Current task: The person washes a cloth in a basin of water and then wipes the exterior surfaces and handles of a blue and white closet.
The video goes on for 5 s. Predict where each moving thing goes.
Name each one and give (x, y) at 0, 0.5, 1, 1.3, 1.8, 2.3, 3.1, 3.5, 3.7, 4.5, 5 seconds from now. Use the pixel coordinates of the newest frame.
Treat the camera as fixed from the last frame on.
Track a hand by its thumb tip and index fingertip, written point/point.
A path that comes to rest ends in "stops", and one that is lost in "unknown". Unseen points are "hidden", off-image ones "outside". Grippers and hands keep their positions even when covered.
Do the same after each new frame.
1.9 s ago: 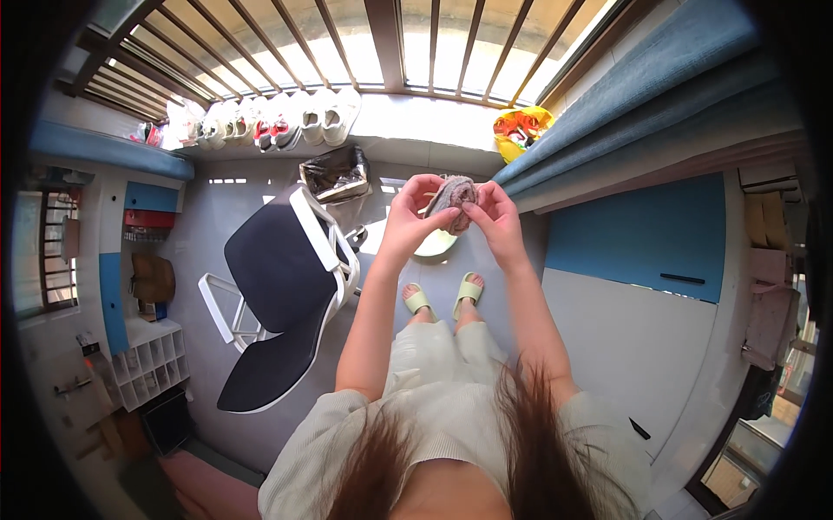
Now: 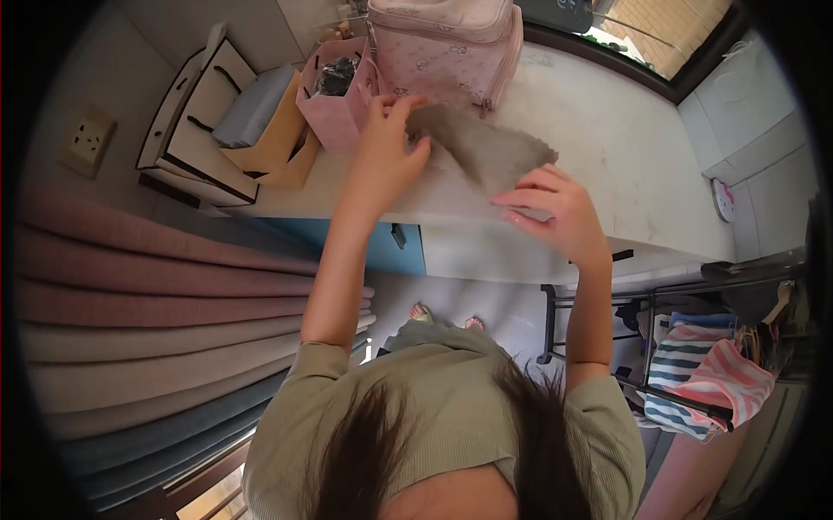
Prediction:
gray cleaning cloth: (484, 149) (467, 181) (416, 163) (420, 178) (428, 178) (533, 193) (557, 108) (562, 84) (572, 91) (609, 211) (623, 180)
left hand: (435, 143)/(434, 108) (445, 207)/(445, 194) (412, 190)/(404, 149) (420, 203)/(407, 160) (422, 215)/(412, 169) (528, 216)/(527, 172) (555, 121)/(549, 91) (560, 91)/(554, 67) (570, 97)/(567, 74) (604, 240)/(607, 199) (617, 196)/(620, 161)
right hand: (521, 200)/(517, 189) (491, 195)/(488, 169) (422, 180)/(413, 144) (430, 188)/(419, 153) (434, 204)/(425, 163) (541, 215)/(537, 175) (563, 119)/(556, 92) (566, 91)/(561, 71) (577, 98)/(575, 78) (609, 239)/(613, 200) (625, 194)/(628, 162)

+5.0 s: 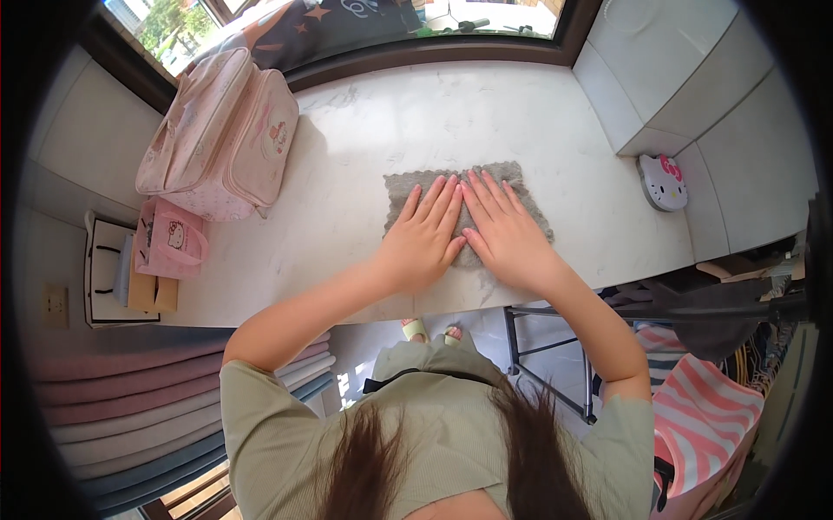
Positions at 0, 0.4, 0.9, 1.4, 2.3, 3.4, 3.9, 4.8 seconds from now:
gray cleaning cloth: (463, 214) (450, 123) (476, 128) (501, 133) (532, 245) (539, 96) (579, 197) (619, 234)
left hand: (458, 239)/(457, 190) (446, 143)/(442, 108) unknown
right hand: (470, 232)/(468, 187) (452, 136)/(452, 104) unknown

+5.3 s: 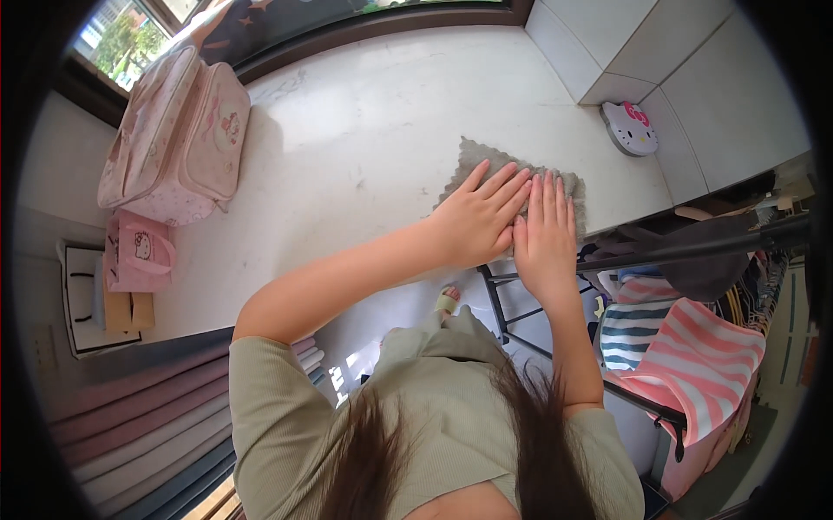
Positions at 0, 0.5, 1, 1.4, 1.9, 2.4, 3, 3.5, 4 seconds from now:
gray cleaning cloth: (518, 199) (352, 260) (398, 239) (391, 236) (253, 284) (197, 306) (263, 284) (463, 234) (557, 215)
left hand: (501, 232)/(518, 186) (361, 296)/(355, 251) (413, 268)/(401, 236) (400, 264)/(396, 238) (266, 294)/(247, 277) (206, 313)/(189, 297) (280, 295)/(255, 280) (463, 252)/(464, 227) (556, 239)/(569, 221)
right hand: (512, 223)/(531, 182) (364, 284)/(363, 240) (421, 259)/(400, 230) (416, 265)/(385, 227) (273, 299)/(239, 275) (209, 315)/(182, 295) (282, 298)/(253, 278) (473, 246)/(471, 216) (568, 217)/(571, 203)

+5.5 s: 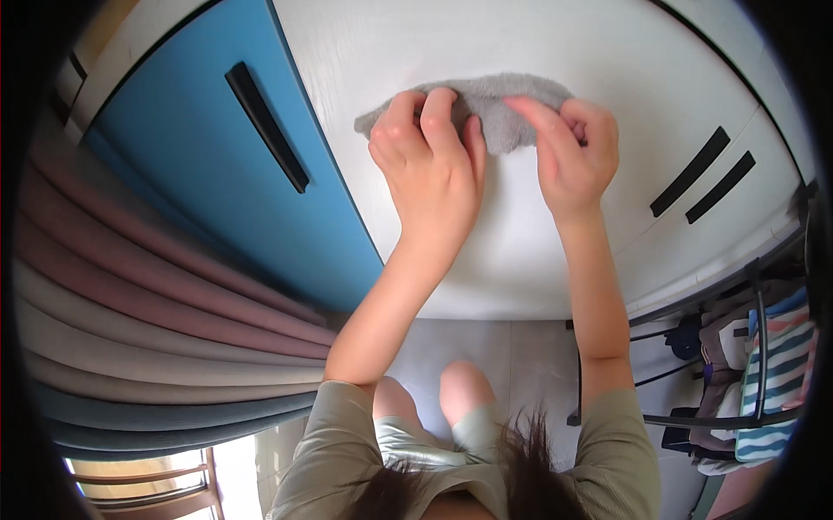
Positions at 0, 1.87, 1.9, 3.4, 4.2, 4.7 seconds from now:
gray cleaning cloth: (479, 113) (237, 167) (229, 163) (170, 96) (195, 72) (243, 84)
left hand: (459, 123)/(445, 91) (248, 181)/(212, 152) (241, 178)/(205, 148) (199, 139)/(161, 101) (237, 110)/(194, 53) (245, 161)/(240, 67)
right hand: (530, 120)/(515, 103) (247, 192)/(224, 155) (242, 190)/(218, 153) (176, 145)/(153, 105) (191, 123)/(201, 39) (275, 85)/(252, 58)

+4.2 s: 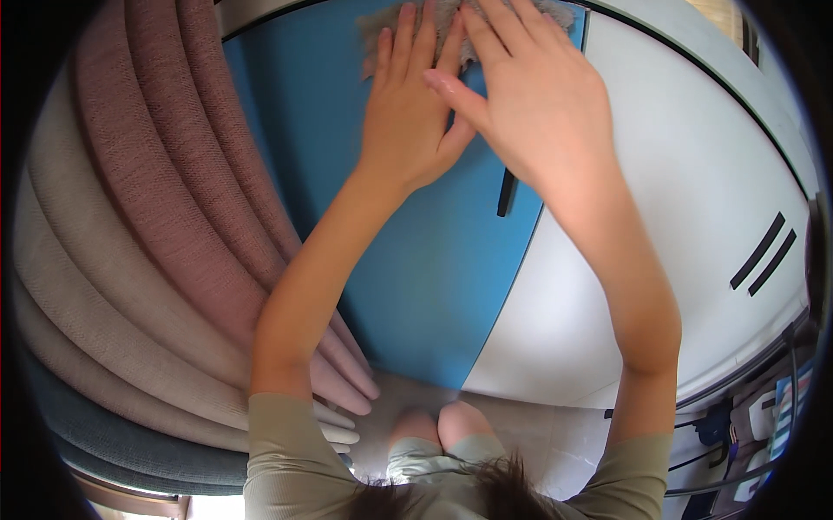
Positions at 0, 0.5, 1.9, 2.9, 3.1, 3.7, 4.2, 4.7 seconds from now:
gray cleaning cloth: (465, 32) (531, 75) (493, 240) (420, 286) (406, 243) (390, 264) (350, 252) (309, 202)
left hand: (481, 97)/(464, 15) (516, 146)/(526, 59) (476, 290)/(487, 248) (419, 308)/(418, 279) (409, 275)/(406, 239) (397, 292)/(383, 255) (359, 274)/(341, 244) (313, 234)/(291, 206)
right hand: (442, 77)/(484, 8) (549, 95)/(544, 59) (508, 274)/(494, 245) (433, 316)/(423, 285) (420, 287)/(411, 250) (398, 304)/(388, 268) (361, 298)/(350, 259) (311, 260)/(303, 222)

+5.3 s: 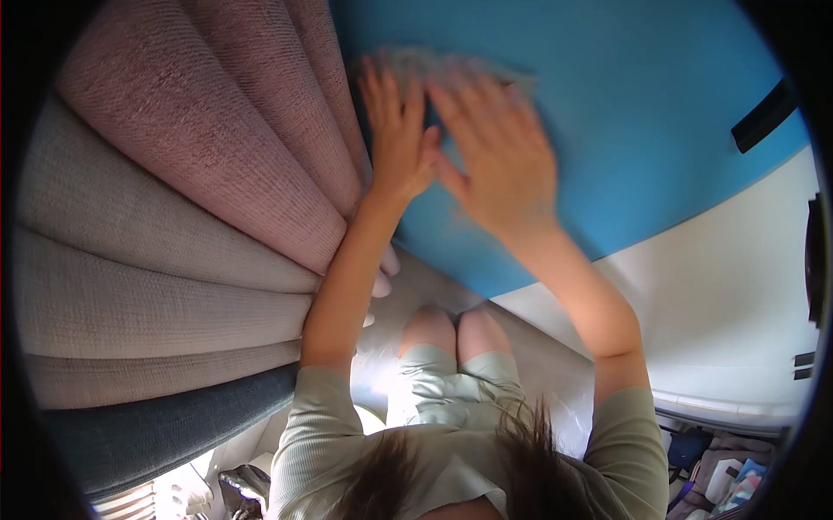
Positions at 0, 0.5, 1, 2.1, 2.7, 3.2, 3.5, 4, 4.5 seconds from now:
gray cleaning cloth: (436, 73) (472, 191) (578, 192) (541, 207) (525, 181) (468, 228) (456, 187) (432, 183) (377, 189)
left hand: (440, 129)/(411, 69) (468, 224)/(468, 182) (563, 246)/(575, 187) (529, 245)/(531, 201) (514, 222)/(511, 178) (463, 258)/(460, 224) (457, 223)/(445, 184) (433, 216)/(422, 179) (392, 213)/(372, 186)
right hand: (424, 161)/(426, 97) (485, 250)/(484, 207) (578, 250)/(596, 207) (532, 254)/(544, 220) (522, 233)/(528, 198) (482, 269)/(475, 240) (468, 239)/(461, 206) (442, 231)/(433, 200) (397, 220)/(381, 199)

